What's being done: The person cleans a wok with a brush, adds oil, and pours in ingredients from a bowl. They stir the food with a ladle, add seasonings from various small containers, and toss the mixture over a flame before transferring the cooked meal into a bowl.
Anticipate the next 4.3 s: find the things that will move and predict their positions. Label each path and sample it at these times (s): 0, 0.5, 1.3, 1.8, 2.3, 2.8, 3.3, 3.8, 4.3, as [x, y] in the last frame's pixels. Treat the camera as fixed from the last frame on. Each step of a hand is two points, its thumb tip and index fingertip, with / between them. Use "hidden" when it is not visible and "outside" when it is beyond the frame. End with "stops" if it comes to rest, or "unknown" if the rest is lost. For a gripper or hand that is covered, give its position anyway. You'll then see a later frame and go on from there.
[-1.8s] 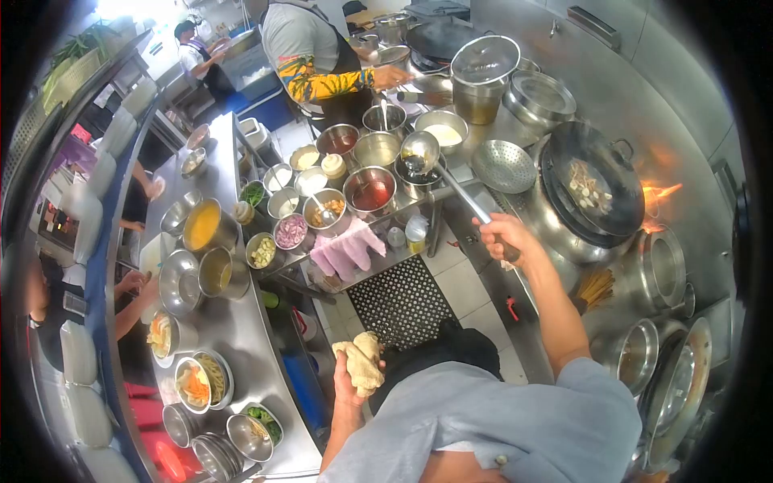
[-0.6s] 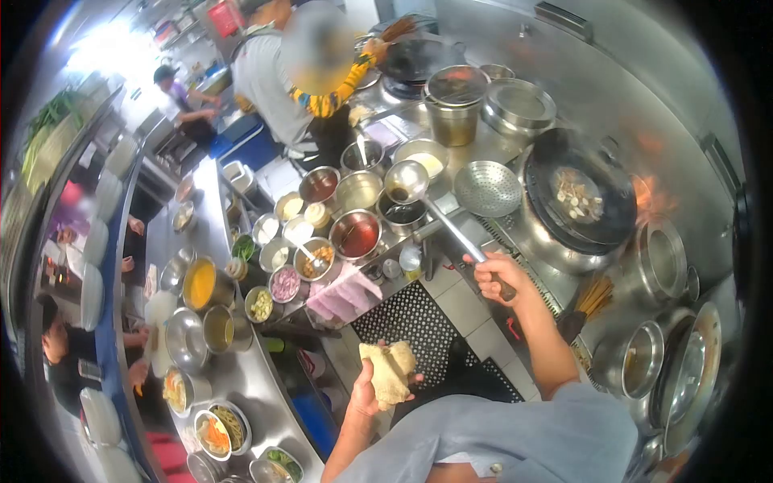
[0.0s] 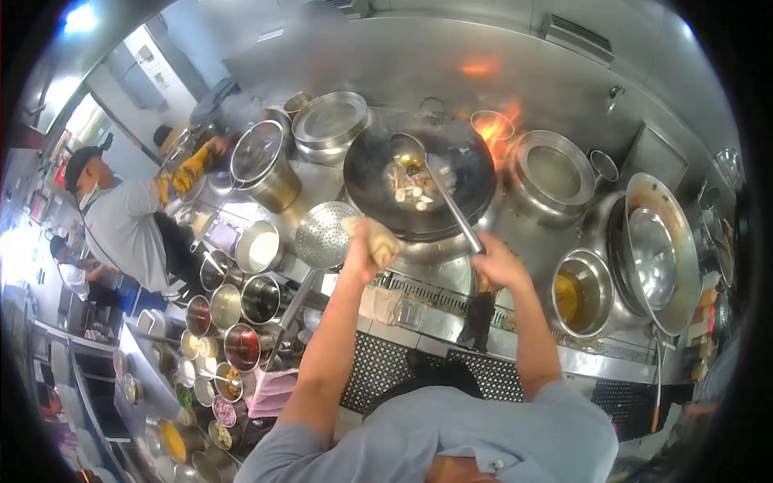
long steel ladle: [442, 191] [449, 220] [218, 371] [203, 359] [188, 343] [188, 326] [166, 360] [216, 458] [219, 454]
pale yellow cloth: [377, 242] [374, 252] [225, 400] [215, 387] [197, 363] [189, 325] [177, 380] [234, 465] [237, 462]
left hand: [368, 225]/[379, 229] [360, 236]/[381, 246] [221, 404]/[230, 384] [209, 387]/[219, 373] [193, 359]/[202, 350] [185, 320]/[194, 314] [171, 383]/[179, 368] [229, 466]/[233, 460] [231, 462]/[235, 454]
right hand: [475, 263]/[471, 239] [435, 297]/[439, 275] [220, 273]/[217, 271] [222, 259]/[222, 254] [225, 268]/[231, 263] [212, 264]/[214, 262] [223, 266]/[228, 263] [184, 388]/[187, 381] [188, 385]/[194, 384]

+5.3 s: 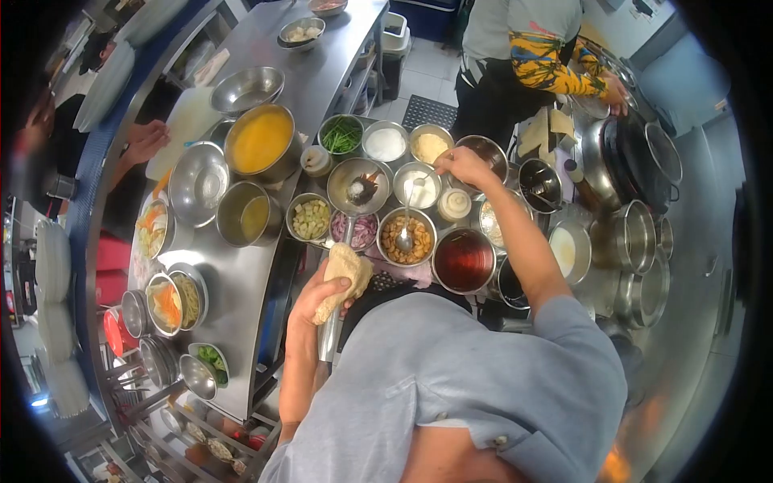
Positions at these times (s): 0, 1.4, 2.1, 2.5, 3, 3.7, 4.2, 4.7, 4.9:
long steel ladle: [347, 239] [359, 219] [356, 221] [353, 225] [352, 223] [347, 235] [291, 274] [277, 284] [288, 281]
pale yellow cloth: [344, 278] [356, 253] [353, 260] [351, 264] [349, 262] [348, 282] [290, 319] [275, 328] [284, 327]
small steel seasoning spoon: [426, 176] [430, 142] [431, 143] [430, 144] [432, 142] [437, 147] stops
left hand: [348, 284]/[351, 253] [361, 258]/[364, 233] [357, 264]/[361, 240] [355, 267]/[359, 244] [354, 269]/[356, 241] [353, 289]/[343, 254] [292, 332]/[295, 295] [278, 342]/[281, 300] [287, 342]/[290, 299]
right hand: [439, 163]/[441, 166] [449, 131]/[445, 135] [444, 131]/[442, 134] [445, 131]/[442, 134] [445, 131]/[443, 135] [472, 144]/[475, 140] [493, 206]/[491, 197] [438, 243]/[438, 234] [465, 188]/[474, 179]

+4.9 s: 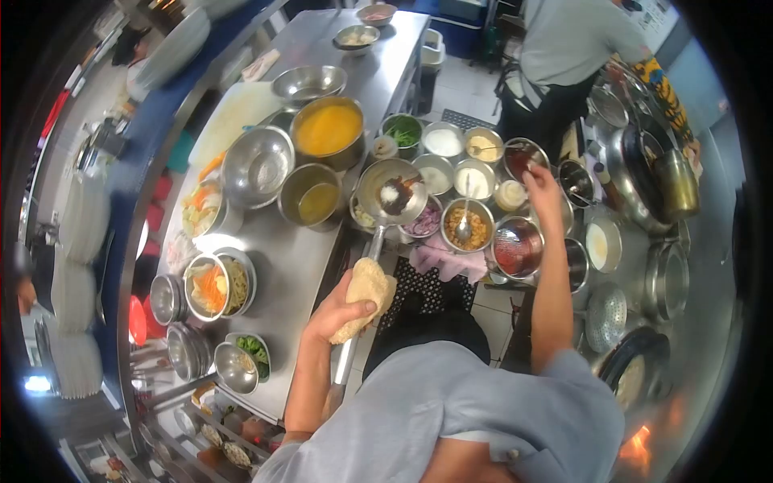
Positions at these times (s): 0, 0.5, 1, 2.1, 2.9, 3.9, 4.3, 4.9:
long steel ladle: [376, 248] [426, 228] [439, 200] [434, 211] [393, 259] [365, 300] [362, 283] [375, 273]
pale yellow cloth: [367, 296] [426, 274] [437, 237] [431, 244] [398, 299] [378, 333] [373, 319] [380, 317]
small steel seasoning spoon: [484, 149] [482, 144] [484, 146] [486, 143] [454, 147] hidden hidden hidden
squeeze bottle of dark sauce: [384, 149] [384, 149] [384, 149] [384, 149] [384, 149] [353, 190] [372, 177] [390, 160]
left hand: [375, 309]/[370, 270] [436, 281]/[422, 256] [449, 239]/[436, 222] [441, 244]/[435, 226] [411, 303]/[397, 279] [388, 335]/[379, 314] [382, 322]/[374, 301] [393, 320]/[386, 294]
right hand: [525, 174]/[530, 169] [501, 130]/[499, 136] [517, 129]/[511, 135] [495, 129]/[491, 133] [470, 133]/[467, 139] [369, 198]/[352, 204] [381, 177]/[358, 175] [421, 158]/[423, 127]

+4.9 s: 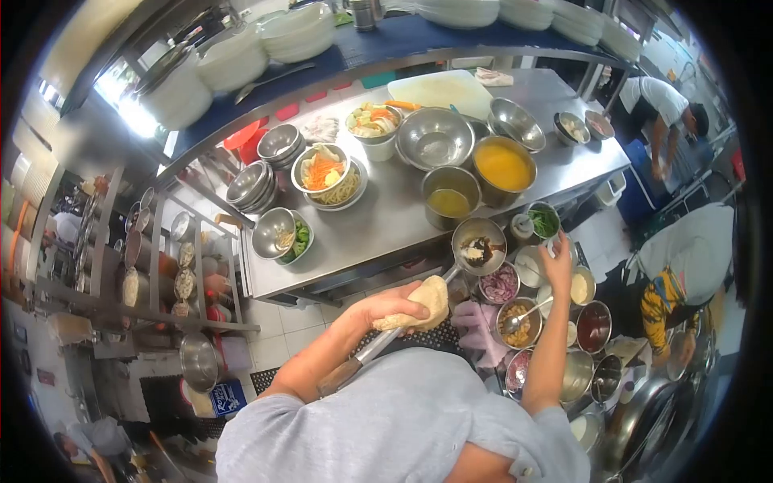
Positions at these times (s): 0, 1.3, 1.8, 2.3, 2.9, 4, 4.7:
long steel ladle: [449, 277] [464, 471] [461, 471] [461, 443] [466, 421] [475, 422] outside
pale yellow cloth: [420, 305] [436, 452] [431, 456] [454, 439] [455, 426] [454, 424] [369, 426]
left hand: [430, 314]/[437, 298] [440, 459]/[442, 455] [431, 464]/[447, 458] [450, 451]/[468, 441] [456, 438]/[471, 425] [460, 432]/[477, 419] [368, 438]/[378, 430]
right hand: [540, 248]/[560, 231] [386, 453]/[379, 436] [378, 449]/[371, 433] [380, 457]/[387, 432] [383, 450]/[392, 437] [374, 453]/[388, 440] outside

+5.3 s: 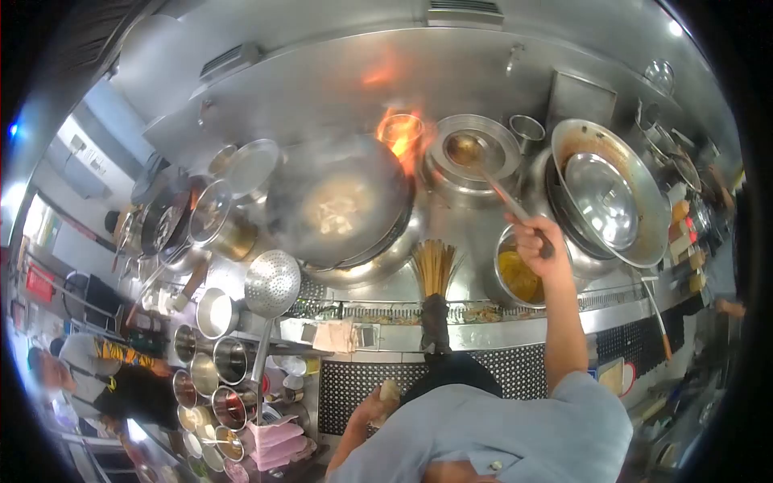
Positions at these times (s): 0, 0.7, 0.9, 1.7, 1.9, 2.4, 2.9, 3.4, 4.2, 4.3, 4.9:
long steel ladle: [505, 197] [490, 174] [490, 177] [464, 281] [443, 269] [392, 332] [387, 348] [388, 345] [380, 349] [389, 342] [287, 401]
pale yellow cloth: [386, 401] [357, 450] [342, 428] [426, 303] [431, 297] [366, 359] [362, 366] [359, 362] [389, 393] [394, 389] [332, 439]
bamboo wok brush: [435, 293] [435, 293] [435, 293] [435, 293] [448, 287] [469, 287] [434, 275] [429, 290] [458, 298] [456, 295] [449, 310]
left hand: [395, 401]/[384, 391] [360, 445]/[359, 440] [341, 429]/[350, 418] [408, 290]/[444, 279] [413, 285]/[444, 278] [354, 345]/[385, 343] [349, 357]/[380, 356] [341, 349]/[377, 345] [393, 401]/[388, 386] [398, 392]/[390, 377] [339, 441]/[323, 416]
right hand: [529, 221]/[513, 218] [507, 171]/[504, 174] [508, 168]/[509, 171] [469, 301]/[468, 299] [414, 328]/[426, 297] [487, 338]/[492, 301] [456, 305]/[453, 285] [450, 313]/[444, 289] [463, 327]/[477, 299] [458, 329]/[472, 299] [378, 321]/[373, 302]

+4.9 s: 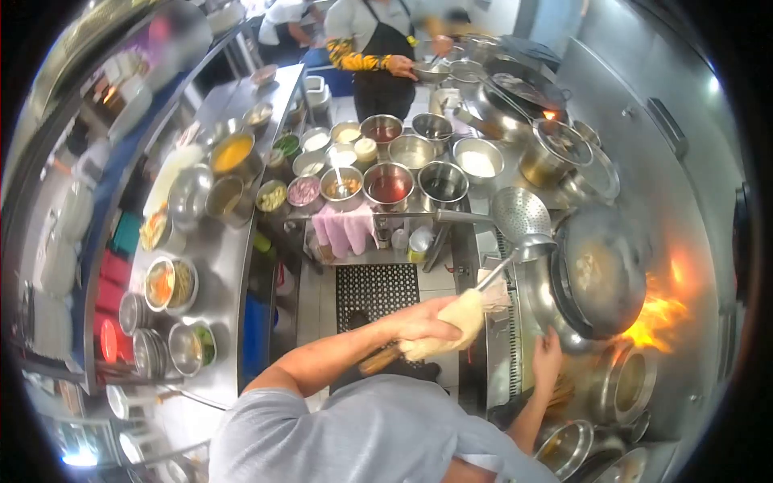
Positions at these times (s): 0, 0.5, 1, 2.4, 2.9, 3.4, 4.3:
long steel ladle: [492, 277] [325, 237] [268, 209] [276, 196] [285, 171] [301, 148] [296, 146]
pale yellow cloth: [449, 326] [295, 280] [251, 252] [271, 229] [273, 202] [286, 176] [282, 174]
small steel seasoning spoon: hidden hidden hidden [314, 138] [345, 147] [346, 123] [348, 130]
left hand: [460, 338]/[471, 312] [277, 273]/[312, 275] [235, 249]/[263, 242] [254, 232]/[278, 221] [259, 199]/[282, 191] [275, 170]/[294, 164] [272, 168]/[290, 162]
right hand: [537, 339]/[548, 330] [397, 282]/[401, 274] [325, 139]/[331, 132] [318, 121]/[319, 127] [347, 132]/[348, 138] [351, 111]/[352, 115] [352, 121]/[353, 125]

